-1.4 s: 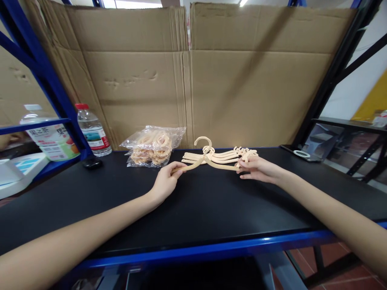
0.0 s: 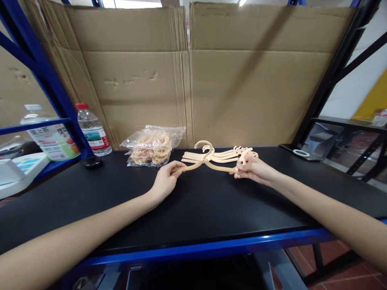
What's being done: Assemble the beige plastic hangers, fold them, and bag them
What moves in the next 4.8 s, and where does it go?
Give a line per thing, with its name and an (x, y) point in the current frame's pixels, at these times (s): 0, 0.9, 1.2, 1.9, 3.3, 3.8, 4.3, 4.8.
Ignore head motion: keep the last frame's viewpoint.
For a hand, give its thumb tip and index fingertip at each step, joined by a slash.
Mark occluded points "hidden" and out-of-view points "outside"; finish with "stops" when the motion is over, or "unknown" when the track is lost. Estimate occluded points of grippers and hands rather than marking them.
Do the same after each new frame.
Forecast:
beige plastic hanger: (205, 161) (198, 156) (209, 170) (206, 174) stops
beige hanger end piece: (246, 159) (248, 153) (250, 172) stops
left hand: (182, 171)/(186, 169) (176, 163)/(178, 164) (178, 168)/(180, 170) (180, 177)/(180, 180) (170, 178)/(171, 179) (174, 171)/(174, 170) (179, 166)/(182, 162) (189, 163)/(192, 162)
right hand: (234, 167)/(240, 166) (249, 151)/(247, 151) (251, 169)/(250, 166) (251, 175)/(253, 175) (249, 173)/(251, 173) (249, 169)/(249, 170) (250, 155)/(249, 158) (254, 158)/(248, 157)

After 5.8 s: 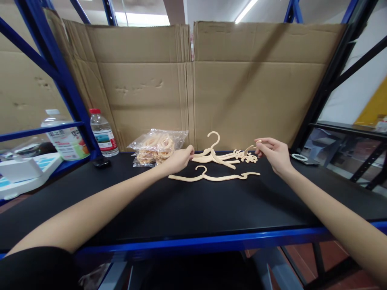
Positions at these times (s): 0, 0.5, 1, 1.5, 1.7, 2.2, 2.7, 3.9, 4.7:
beige plastic hanger: (212, 152) (202, 162) (202, 163) (203, 164) (203, 165) (204, 166) (204, 165) (197, 157) (204, 177)
beige hanger end piece: (250, 147) (240, 146) (252, 152) (244, 157) (243, 158) (243, 158) (244, 156) (256, 155) (250, 177)
left hand: (191, 157)/(193, 156) (185, 173)/(187, 175) (184, 173)/(187, 174) (185, 173)/(188, 175) (185, 174)/(188, 175) (185, 174)/(189, 175) (185, 173)/(189, 175) (185, 171)/(186, 169) (185, 178)/(184, 180)
right hand: (255, 143)/(254, 142) (243, 158)/(244, 157) (239, 166)/(240, 166) (237, 167)/(238, 171) (236, 168)/(239, 172) (236, 168)/(239, 171) (234, 168)/(240, 169) (240, 163)/(238, 159) (248, 175)/(249, 174)

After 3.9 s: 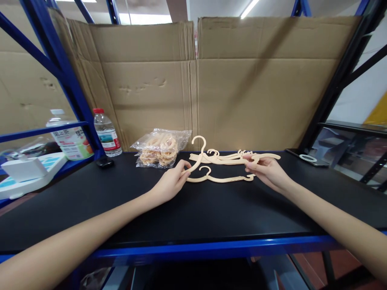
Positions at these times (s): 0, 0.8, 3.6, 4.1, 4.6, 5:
beige plastic hanger: (202, 158) (210, 179) (210, 174) stops
beige hanger end piece: (265, 156) (256, 178) hidden hidden hidden hidden
left hand: (190, 172)/(190, 170) (189, 179)/(189, 181) unknown
right hand: (248, 164)/(244, 160) (256, 177)/(256, 176) (238, 174)/(234, 176) (238, 172)/(234, 170) (236, 172)/(233, 171) (233, 174)/(230, 173)

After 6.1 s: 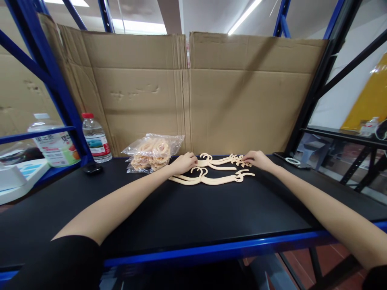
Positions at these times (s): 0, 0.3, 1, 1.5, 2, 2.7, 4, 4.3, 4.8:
beige plastic hanger: (208, 164) (209, 159) (200, 167) (199, 167) (198, 169) (199, 171) (197, 169) (200, 185) (201, 180)
beige hanger end piece: (245, 159) (249, 149) (231, 154) (241, 154) (237, 161) (234, 161) (242, 170) (246, 182) (244, 179)
left hand: (195, 165)/(196, 164) (196, 159)/(196, 159) (190, 180)/(191, 178) (189, 180)/(189, 179) (189, 180)/(189, 180) (189, 181)/(189, 180) (184, 179)/(182, 180) (182, 189)/(183, 191) (181, 181)/(184, 183)
right hand: (245, 161)/(242, 162) (254, 143)/(249, 145) (236, 167)/(238, 155) (234, 170)/(235, 168) (234, 170)/(237, 175) (232, 173)/(237, 177) (243, 170)/(243, 167) (244, 183)/(246, 181) (243, 179)/(244, 179)

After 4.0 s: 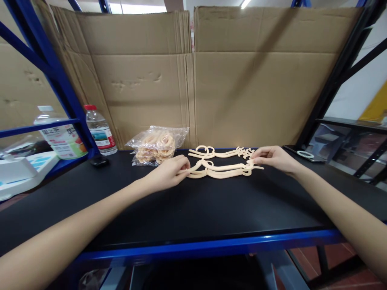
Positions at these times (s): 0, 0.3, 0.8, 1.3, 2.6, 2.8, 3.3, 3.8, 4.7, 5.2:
beige plastic hanger: (203, 162) (206, 178) (206, 174) stops
beige plastic hanger: (212, 155) (212, 155) (212, 155) (212, 155) (212, 155) (212, 154) (214, 146) (211, 145) (203, 164) (204, 166)
beige hanger end piece: (250, 163) (253, 175) (251, 173) (254, 171) stops
left hand: (189, 172)/(187, 172) (187, 182)/(188, 184) (186, 174)/(189, 176) (186, 174)/(191, 173) (195, 152)/(200, 151) (199, 154)/(201, 154) (198, 149)/(199, 148) (196, 159)/(198, 158) (188, 174)/(190, 175) (188, 174)/(190, 175)
right hand: (252, 163)/(251, 160) (253, 176)/(254, 175) (251, 172)/(251, 172) (252, 165)/(250, 166) (248, 152)/(243, 153) (246, 153)/(242, 155) (245, 144)/(245, 146) (254, 136)/(254, 138) (243, 168)/(245, 166) (242, 169)/(242, 171)

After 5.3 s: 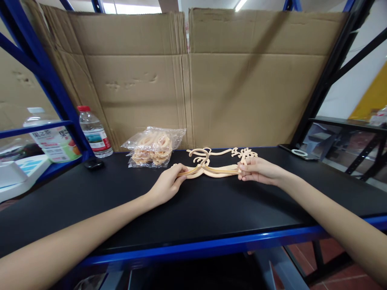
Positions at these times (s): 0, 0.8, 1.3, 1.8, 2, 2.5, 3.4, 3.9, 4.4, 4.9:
beige plastic hanger: (201, 166) (202, 162) (195, 154) (203, 178) (203, 177) (206, 173) stops
beige hanger end piece: (244, 157) (245, 155) (254, 153) (248, 172) (248, 173) (248, 170) (252, 168) stops
left hand: (186, 175)/(188, 175) (187, 175)/(190, 176) (184, 171)/(184, 169) (183, 179)/(182, 181) (181, 179)/(182, 181) (180, 175)/(184, 176) (179, 176)/(184, 174) (178, 172)/(184, 170) (192, 152)/(198, 149) (197, 154)/(199, 156)
right hand: (238, 168)/(240, 170) (235, 167)/(240, 168) (242, 154)/(241, 157) (249, 171)/(247, 169) (248, 175)/(248, 173) (250, 170)/(249, 169) (255, 155)/(253, 162) (257, 154)/(253, 160) (240, 141)/(236, 144) (232, 154)/(232, 155)

